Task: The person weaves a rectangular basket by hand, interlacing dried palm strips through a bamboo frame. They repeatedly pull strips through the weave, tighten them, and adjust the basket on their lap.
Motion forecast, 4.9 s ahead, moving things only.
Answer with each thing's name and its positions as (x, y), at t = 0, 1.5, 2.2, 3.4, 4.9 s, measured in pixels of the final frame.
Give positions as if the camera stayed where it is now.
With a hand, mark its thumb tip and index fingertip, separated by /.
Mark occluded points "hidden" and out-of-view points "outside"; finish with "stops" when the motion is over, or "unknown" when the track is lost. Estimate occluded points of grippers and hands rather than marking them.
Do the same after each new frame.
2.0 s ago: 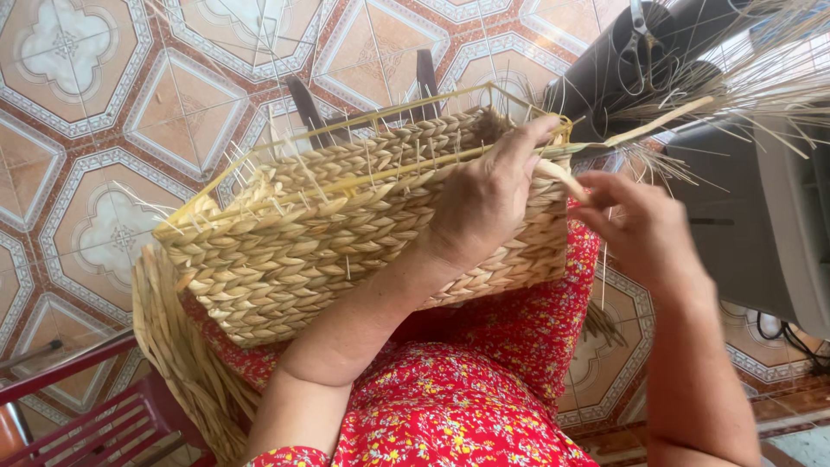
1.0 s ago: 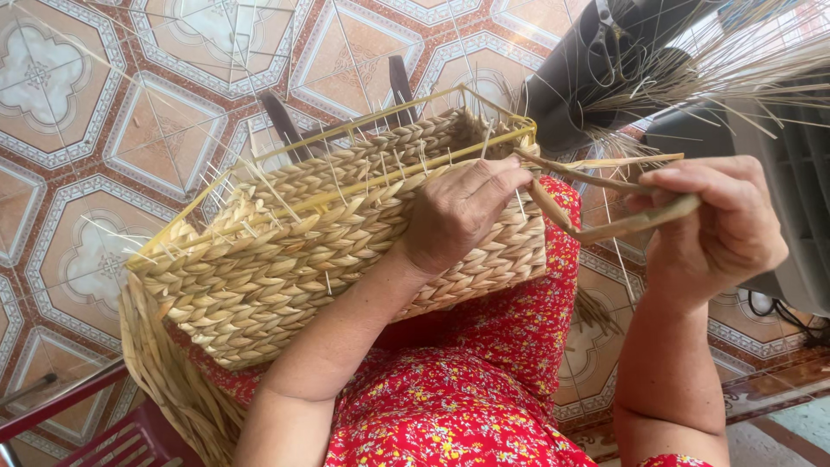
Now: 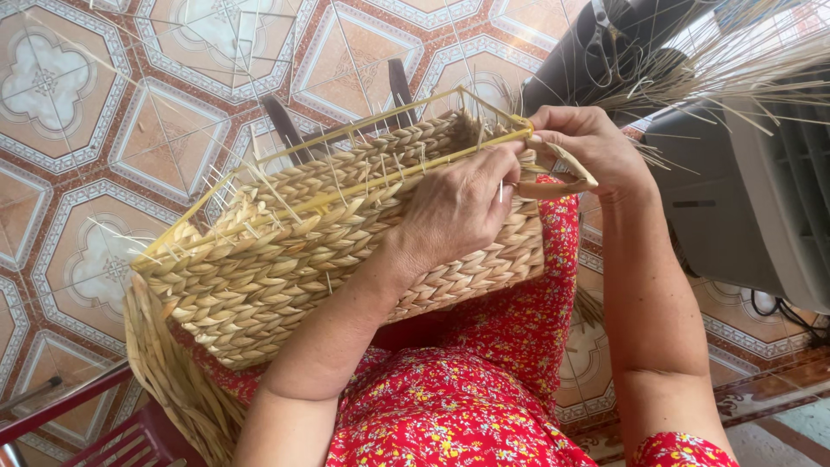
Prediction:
woven rectangular basket: (344, 240) (347, 239) (354, 238) (350, 242) (429, 233)
dried palm strip: (580, 179) (549, 161) (605, 134) (579, 130) (467, 161)
left hand: (508, 183)/(507, 172) (505, 190)/(502, 183) (525, 139)/(517, 77) (533, 115)/(518, 99) (307, 183)/(275, 165)
right hand: (534, 132)/(526, 134) (544, 117)/(553, 114) (678, 134)/(679, 134) (631, 149)/(637, 137) (593, 139)/(583, 98)

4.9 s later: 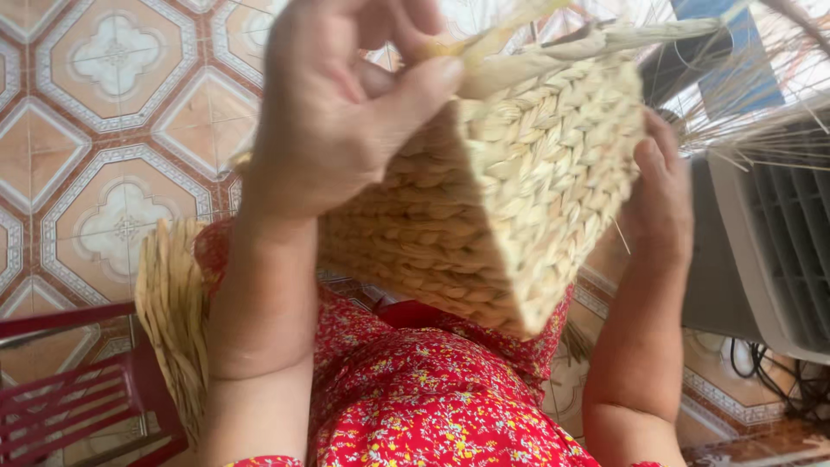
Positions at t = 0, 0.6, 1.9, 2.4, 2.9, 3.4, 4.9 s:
woven rectangular basket: (480, 182) (389, 235) (348, 261) (347, 267) (362, 260) (363, 258) (374, 250)
dried palm strip: (597, 43) (337, 331) (322, 353) (379, 255) (346, 268) (332, 263) (363, 255)
tapered dried palm strip: hidden (297, 264) (345, 257) (322, 262) (380, 273) (347, 289) (399, 265)
left hand: (432, 62)/(426, 26) (253, 285)/(235, 278) (261, 268)/(264, 263) (293, 261)/(279, 264) (312, 265)/(309, 262) (281, 266)/(262, 254) (331, 251)/(321, 248)
right hand: (632, 144)/(628, 111) (504, 290)/(541, 270) (363, 285)/(370, 269) (359, 260)/(336, 237) (374, 281)/(374, 244) (391, 267)/(402, 252) (401, 249)/(411, 245)

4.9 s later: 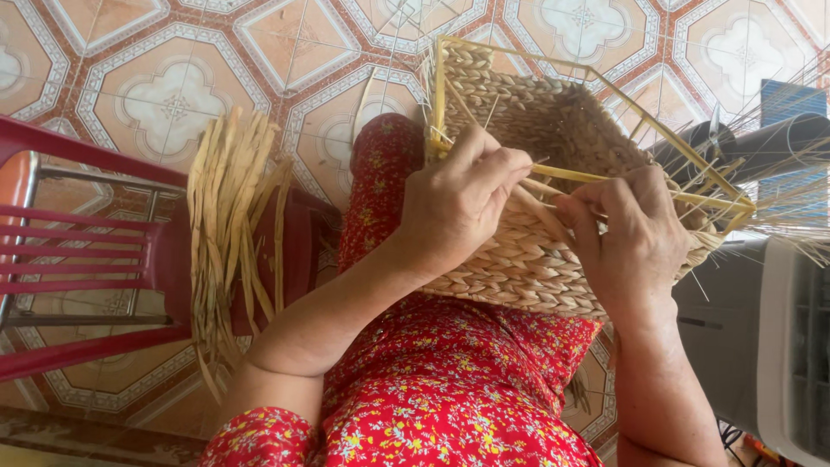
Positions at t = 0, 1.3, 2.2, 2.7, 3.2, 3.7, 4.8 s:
woven rectangular basket: (558, 188) (526, 181) (572, 206) (567, 201) (569, 193) stops
tapered dried palm strip: (545, 218) (550, 216) (551, 236) (546, 238) (537, 246) (539, 255) (590, 265)
long dried palm strip: (280, 227) (297, 210) (754, 351) (732, 331) (707, 326) (675, 348) (603, 278)
left hand: (530, 172)/(526, 164) (292, 232)/(280, 234) (511, 231)/(514, 205) (513, 217)/(514, 210) (510, 232)/(506, 227) (514, 205)/(511, 202) (520, 226)/(525, 212)
right hand: (564, 200)/(583, 197) (582, 277)/(585, 276) (774, 307)/(772, 293) (592, 233)/(600, 223) (525, 216)/(541, 191) (544, 214)/(552, 202) (652, 240)/(637, 237)

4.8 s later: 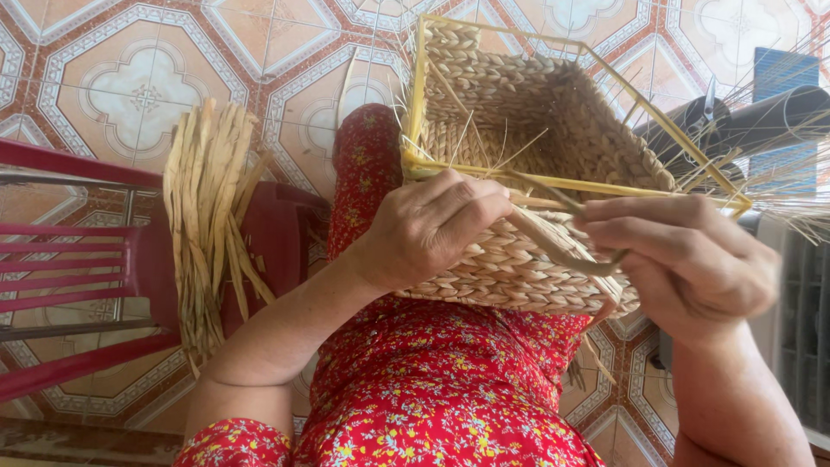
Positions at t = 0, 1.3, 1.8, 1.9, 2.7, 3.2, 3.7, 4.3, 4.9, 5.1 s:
woven rectangular basket: (545, 175) (544, 181) (547, 175) (547, 176) (563, 176) (560, 185) (565, 184) (554, 180) (555, 177) (548, 175)
tapered dried palm strip: (571, 253) (568, 233) (553, 198) (537, 197) (539, 162) (522, 166) (499, 172) (407, 167) (521, 257) (548, 303)
long dried palm strip: (584, 266) (615, 279) (621, 276) (622, 278) (612, 307) (588, 318) (576, 316) (635, 350) (626, 323) (623, 314)
left hand: (499, 213)/(502, 199) (505, 216)/(512, 205) (505, 213)/(503, 209) (493, 209)/(495, 209) (511, 176)/(505, 147) (570, 195)/(573, 183) (431, 138)/(444, 95) (337, 160)/(400, 148) (472, 330)/(509, 312) (517, 319)/(549, 295)
right hand: (634, 224)/(618, 222) (527, 179)/(494, 167) (520, 149)/(513, 145) (531, 125)/(527, 121) (580, 167)/(570, 164) (612, 174)/(584, 157) (533, 248)/(603, 198) (555, 208)/(573, 197) (528, 175)/(533, 151) (520, 170)/(527, 152)

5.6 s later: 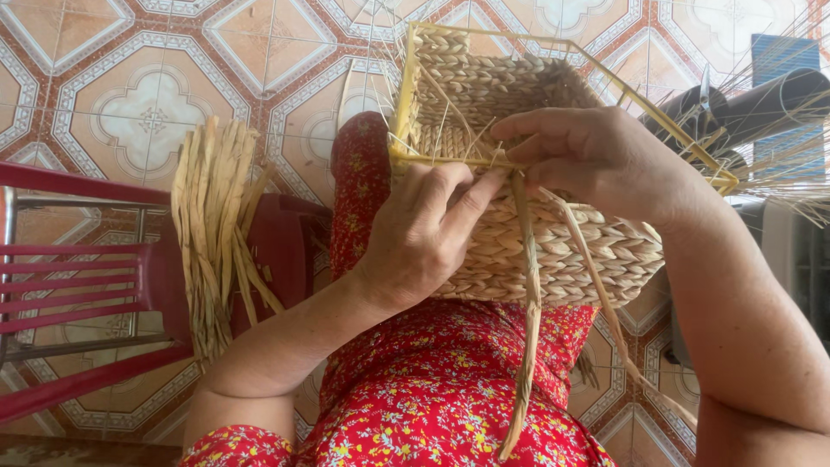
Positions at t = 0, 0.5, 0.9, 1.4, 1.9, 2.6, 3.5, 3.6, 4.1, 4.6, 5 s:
woven rectangular basket: (532, 171) (523, 170) (523, 174) (525, 173) (524, 169) (524, 166) (525, 165) (522, 171) (522, 167) (518, 163) (515, 168)
tapered dried palm strip: (533, 298) (546, 304) (543, 310) (553, 307) (553, 307) (551, 301) (594, 306) (623, 324) (600, 296) (571, 262) (571, 262)
long dried palm strip: (610, 311) (614, 297) (620, 264) (595, 235) (607, 231) (700, 286) (691, 283) (707, 293) (656, 275) (422, 222) (384, 259)
left hand: (475, 199)/(495, 172) (467, 198)/(478, 177) (458, 198)/(459, 192) (461, 200)/(466, 196) (466, 204)/(470, 197) (474, 194)/(466, 180) (449, 191)/(435, 188) (448, 192)/(435, 190) (464, 225)/(449, 188) (415, 229)/(412, 214) (358, 301)/(331, 305)
right hand: (533, 178)/(502, 129) (490, 156)/(474, 121) (473, 154)/(455, 114) (480, 167)/(467, 150) (478, 145)/(487, 187) (493, 191)/(488, 173) (487, 211)/(498, 201) (501, 230)/(513, 215) (457, 264)/(452, 255) (539, 185)/(534, 146) (543, 188)/(534, 161)

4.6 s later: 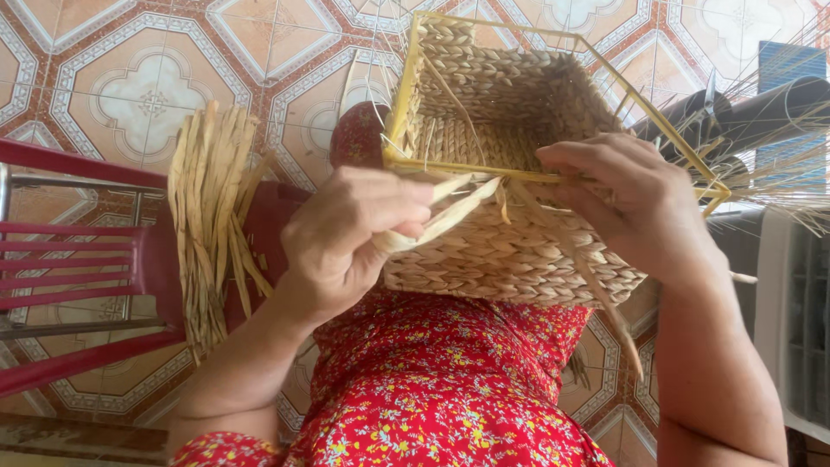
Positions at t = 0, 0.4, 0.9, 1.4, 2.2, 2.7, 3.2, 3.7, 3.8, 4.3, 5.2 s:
tapered dried palm strip: (590, 279) (590, 279) (590, 279) (628, 319) (544, 310) (485, 225) (475, 232) (466, 240) (468, 234) (459, 241) (477, 213)
long dried palm strip: (434, 223) (394, 259) (351, 323) (205, 235) (444, 231) (388, 215) (460, 175) (451, 201) (456, 201) (347, 178) (348, 191)
left hand: (428, 230)/(426, 214) (368, 301)/(341, 303) (271, 407)/(255, 387) (254, 434)/(231, 419) (420, 296)/(423, 254) (467, 242)/(465, 233) (471, 206)/(462, 183) (468, 196)/(464, 175) (478, 190)/(475, 172) (466, 185)/(459, 167) (468, 219)/(438, 195)
right hand: (552, 190)/(549, 150) (554, 192)/(546, 165) (571, 178)/(564, 145) (540, 181)/(512, 156) (530, 203)/(526, 172) (499, 172)/(502, 155) (520, 158)/(527, 150) (513, 162)/(523, 156) (515, 161)/(525, 153) (494, 178)/(478, 161) (500, 156)/(509, 146)

